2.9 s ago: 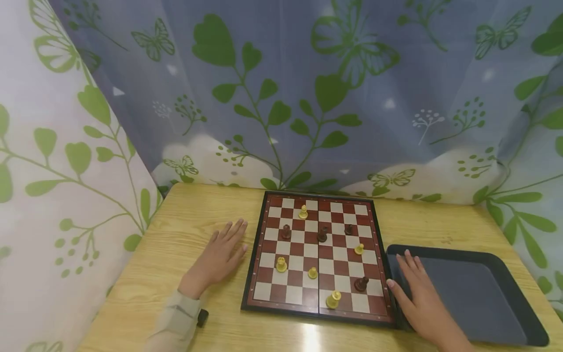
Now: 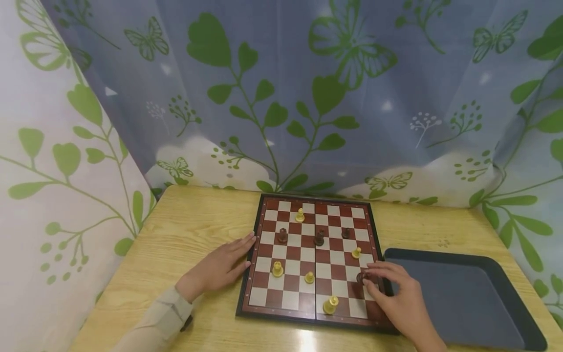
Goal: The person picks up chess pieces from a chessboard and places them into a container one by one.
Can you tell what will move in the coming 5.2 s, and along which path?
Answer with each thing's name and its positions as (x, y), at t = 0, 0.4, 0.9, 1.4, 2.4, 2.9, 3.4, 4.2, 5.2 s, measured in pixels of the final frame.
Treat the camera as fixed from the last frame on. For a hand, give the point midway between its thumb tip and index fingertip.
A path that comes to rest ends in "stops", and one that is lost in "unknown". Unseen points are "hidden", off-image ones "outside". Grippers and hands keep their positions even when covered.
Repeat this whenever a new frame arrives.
dark brown chess piece: (362, 278) (363, 282) (370, 284) (378, 285) (385, 285) (388, 282) (401, 282) (416, 278) (430, 281)
right hand: (361, 273) (362, 276) (368, 279) (375, 279) (381, 278) (386, 274) (395, 274) (410, 270) (425, 272)

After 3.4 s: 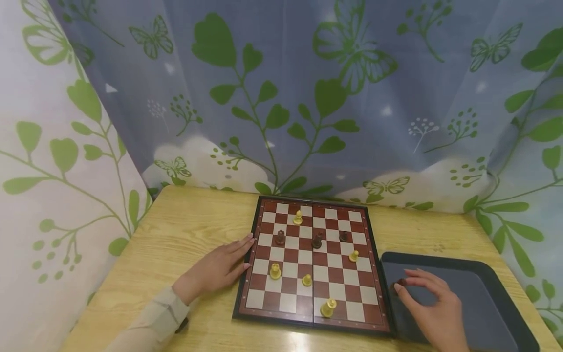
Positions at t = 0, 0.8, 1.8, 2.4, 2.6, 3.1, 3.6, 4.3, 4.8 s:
dark brown chess piece: (398, 285) (413, 280) (427, 284) (433, 287) (435, 288) (438, 288) (424, 300) stops
right hand: (392, 277) (407, 273) (421, 275) (430, 279) (431, 281) (435, 281) (442, 282) (426, 283) (393, 289)

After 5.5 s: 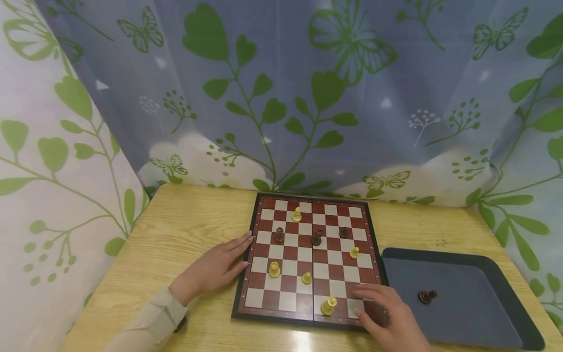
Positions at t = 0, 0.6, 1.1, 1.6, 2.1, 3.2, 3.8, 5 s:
tall cream chess king: (328, 306) (328, 306) (328, 306) (328, 306) (329, 305) (339, 291) (347, 290) (392, 289)
right hand: (349, 295) (331, 299) (327, 299) (325, 297) (326, 297) (336, 283) (342, 281) (386, 277)

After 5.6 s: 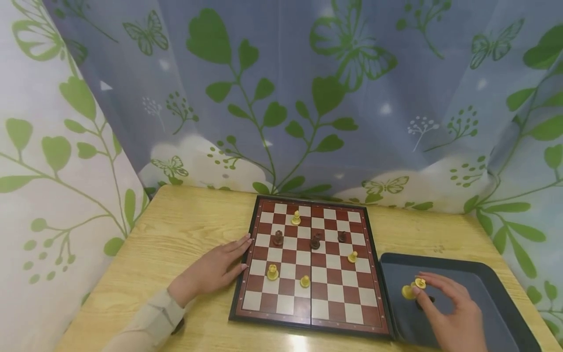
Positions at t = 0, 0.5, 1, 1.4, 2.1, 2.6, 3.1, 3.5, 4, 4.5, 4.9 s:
tall cream chess king: (413, 288) (432, 284) (450, 289) (451, 291) (455, 325) stops
right hand: (408, 275) (426, 271) (442, 276) (445, 279) (446, 278) (436, 276) (416, 273) (406, 268) (384, 264) (357, 254) (348, 247)

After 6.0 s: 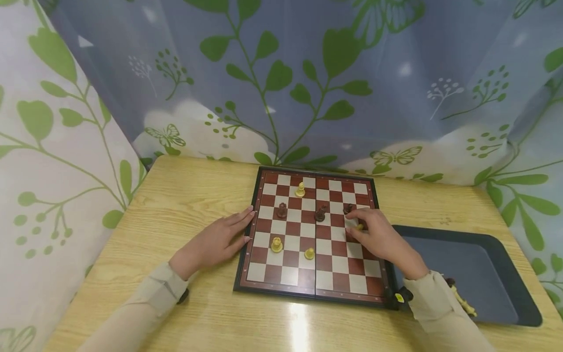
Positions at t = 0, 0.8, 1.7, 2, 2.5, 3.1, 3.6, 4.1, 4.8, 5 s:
small cream chess pawn: (360, 227) (359, 227) (357, 237) (358, 236) (374, 247) (391, 261) (404, 271) (415, 277) (428, 278) (433, 279)
right hand: (343, 221) (349, 224) (351, 235) (354, 234) (368, 244) (384, 256) (396, 265) (404, 268) (419, 269) (423, 270)

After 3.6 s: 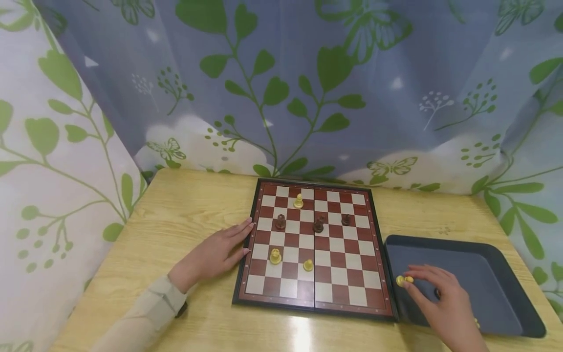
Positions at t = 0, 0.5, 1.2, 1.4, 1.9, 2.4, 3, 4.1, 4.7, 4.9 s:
small cream chess pawn: (404, 281) (414, 287) (427, 288) (433, 288) (448, 293) (461, 294) (465, 295) hidden (448, 312) (448, 312)
right hand: (395, 274) (404, 278) (418, 279) (423, 279) (439, 280) (455, 281) (461, 284) (425, 276) (356, 266) (326, 272)

